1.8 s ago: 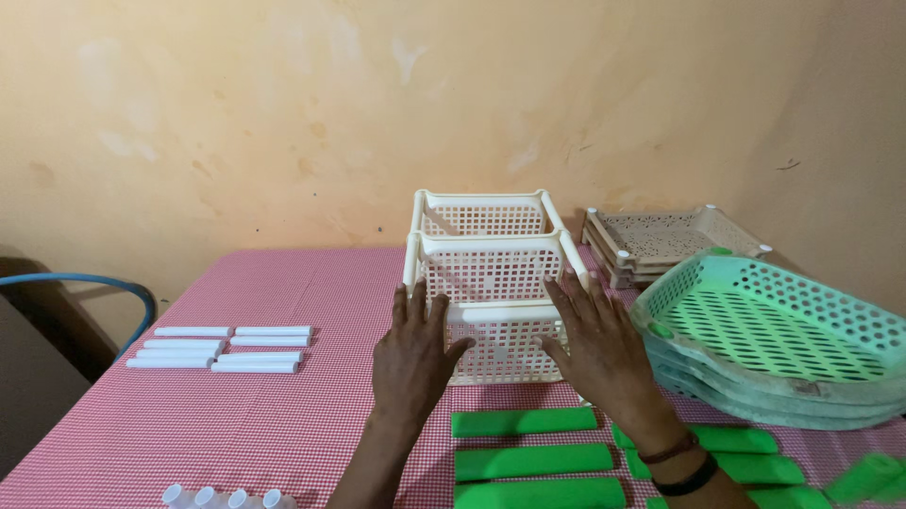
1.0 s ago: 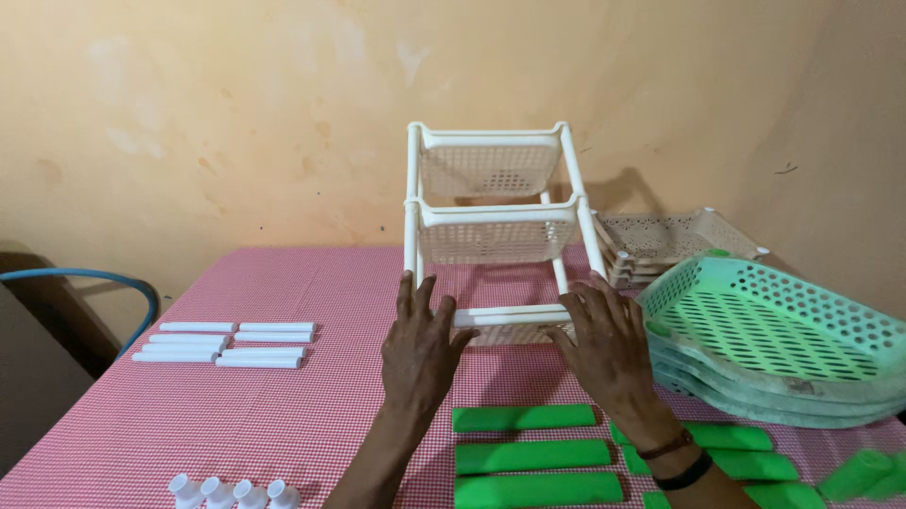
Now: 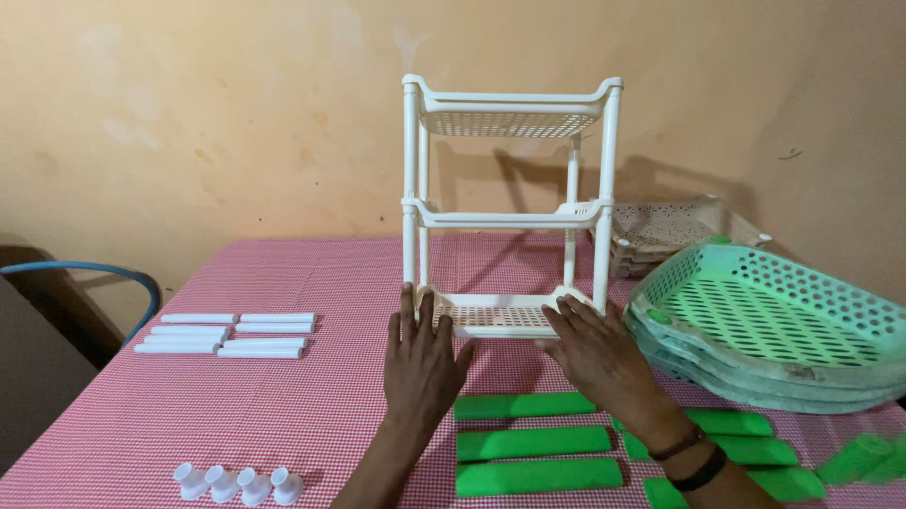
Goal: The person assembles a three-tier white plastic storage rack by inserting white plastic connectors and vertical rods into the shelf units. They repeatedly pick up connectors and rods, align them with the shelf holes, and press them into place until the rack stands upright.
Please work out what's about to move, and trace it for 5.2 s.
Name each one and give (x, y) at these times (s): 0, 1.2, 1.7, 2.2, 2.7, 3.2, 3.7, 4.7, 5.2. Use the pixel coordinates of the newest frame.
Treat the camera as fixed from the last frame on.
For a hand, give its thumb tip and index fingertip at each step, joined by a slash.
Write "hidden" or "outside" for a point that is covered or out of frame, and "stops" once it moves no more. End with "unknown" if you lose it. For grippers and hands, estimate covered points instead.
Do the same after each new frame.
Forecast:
white three-tier plastic rack: (507, 216) (506, 243) (513, 252) (515, 261) (517, 259) (506, 262) (513, 255) (511, 258) (517, 252)
left hand: (475, 345)/(442, 315) outside/(536, 474) outside/(556, 506) outside outside/(544, 482) (388, 256)/(384, 240) (391, 249)/(414, 253) (393, 256)/(409, 253) (488, 259)/(449, 192)
right hand: (546, 348)/(553, 316) (560, 376)/(554, 353) (562, 382)/(543, 357) (551, 387)/(540, 363) (543, 385)/(546, 349) (567, 305)/(583, 246) (567, 312)/(575, 272) (570, 317)/(577, 272) (563, 307)/(590, 230)

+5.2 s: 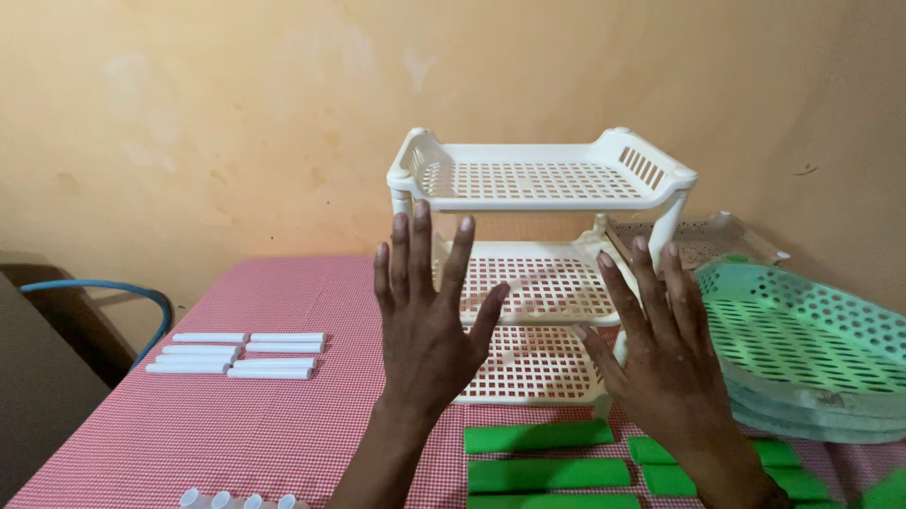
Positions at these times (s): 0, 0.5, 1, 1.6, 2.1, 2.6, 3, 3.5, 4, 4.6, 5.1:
white three-tier plastic rack: (529, 281) (529, 281) (529, 281) (527, 273) (529, 217) (524, 229) (527, 288) (523, 305) (519, 305) (518, 297) (518, 297)
left hand: (503, 291)/(464, 225) (523, 275)/(487, 191) (523, 247)/(488, 169) (483, 211)/(431, 154) (474, 229)/(435, 208) (470, 297)/(437, 280) (467, 376)/(438, 357) (463, 416)/(439, 385) (468, 431)/(445, 372) (470, 354)/(456, 317) (475, 347)/(450, 316)
right hand: (580, 340)/(610, 262) (571, 298)/(608, 210) (617, 266)/(650, 183) (598, 226)/(602, 187) (606, 234)/(609, 213) (601, 295)/(593, 281) (609, 369)/(592, 344) (600, 413)/(575, 382) (564, 432)/(560, 389) (598, 337)/(608, 302) (580, 343)/(596, 297)

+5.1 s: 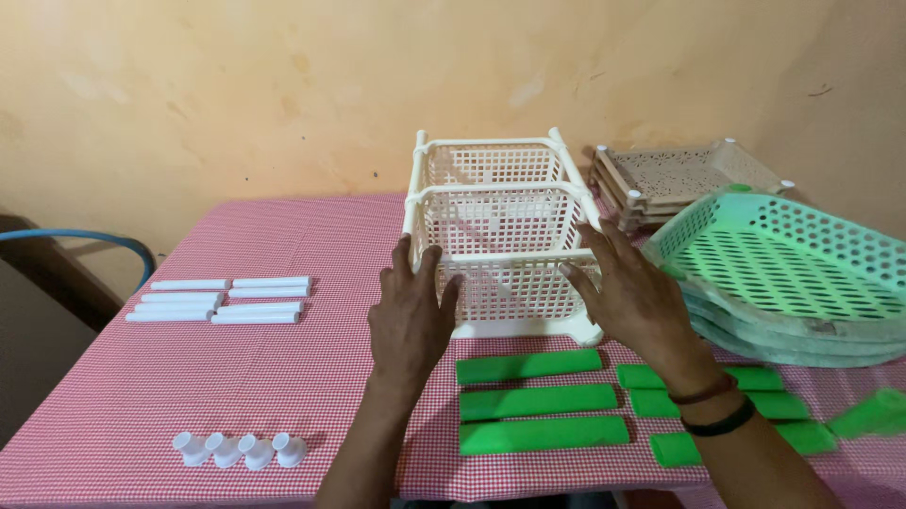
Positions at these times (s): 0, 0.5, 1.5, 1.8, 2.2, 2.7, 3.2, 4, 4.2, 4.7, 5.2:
white three-tier plastic rack: (500, 229) (495, 229) (501, 228) (507, 229) (509, 196) (492, 160) (484, 149) (487, 159) (488, 155) (459, 151) (386, 147)
left hand: (460, 282)/(433, 252) (448, 277)/(430, 247) (432, 300)/(386, 268) (424, 310)/(396, 293) (393, 201)/(376, 208) (357, 76)/(346, 113) (420, 162)/(344, 115) (452, 207)/(409, 173) (458, 198)/(408, 169) (426, 181)/(384, 171) (349, 182)/(307, 169)
right hand: (569, 275)/(587, 226) (569, 273)/(585, 226) (605, 288)/(627, 257) (613, 293)/(623, 282) (607, 272)/(661, 202) (599, 208)/(652, 142) (568, 156)/(635, 88) (527, 205)/(572, 142) (524, 206)/(571, 143) (494, 211)/(533, 147) (432, 215)/(459, 145)

